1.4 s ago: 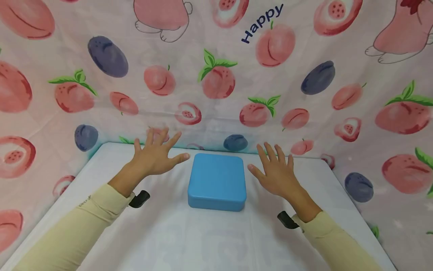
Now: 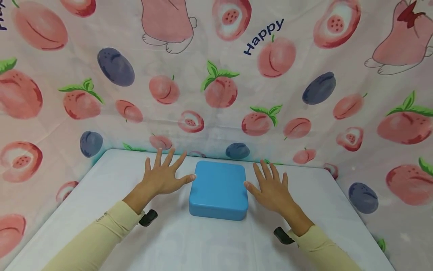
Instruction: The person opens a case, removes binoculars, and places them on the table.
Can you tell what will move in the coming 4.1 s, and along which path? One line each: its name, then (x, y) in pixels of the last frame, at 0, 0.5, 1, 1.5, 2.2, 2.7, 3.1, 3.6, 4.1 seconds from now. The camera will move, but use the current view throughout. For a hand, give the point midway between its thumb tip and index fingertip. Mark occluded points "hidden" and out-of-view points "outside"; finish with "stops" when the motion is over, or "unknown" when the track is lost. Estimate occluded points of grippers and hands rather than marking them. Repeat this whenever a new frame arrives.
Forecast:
right hand: (251, 173) (251, 177) (249, 181) unknown

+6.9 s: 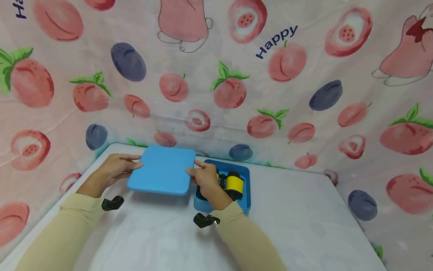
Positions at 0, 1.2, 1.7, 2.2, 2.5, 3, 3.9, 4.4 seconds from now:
blue square lid: (163, 169) (150, 179) stops
yellow and black binoculars: (225, 184) (225, 184) (225, 184) (225, 184) (225, 184) (222, 184) (222, 181) (228, 175)
left hand: (144, 159) (132, 169) (140, 164) (183, 165) (202, 170) (203, 175) stops
right hand: (192, 164) (179, 174) (179, 162) (211, 159) (230, 168) (220, 184) (219, 181) (226, 176)

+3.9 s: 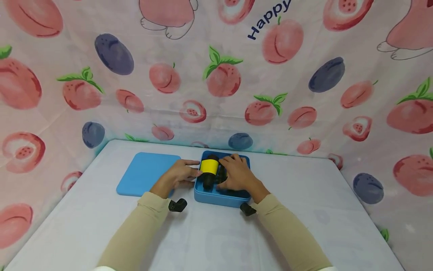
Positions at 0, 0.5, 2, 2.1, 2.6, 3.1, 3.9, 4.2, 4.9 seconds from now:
yellow and black binoculars: (220, 173) (225, 167) (257, 167) (258, 167) (267, 169) (273, 171) (277, 174) (277, 175) (276, 177)
right hand: (218, 173) (225, 167) (255, 167) (257, 167) (266, 168) (272, 170) (275, 175) stops

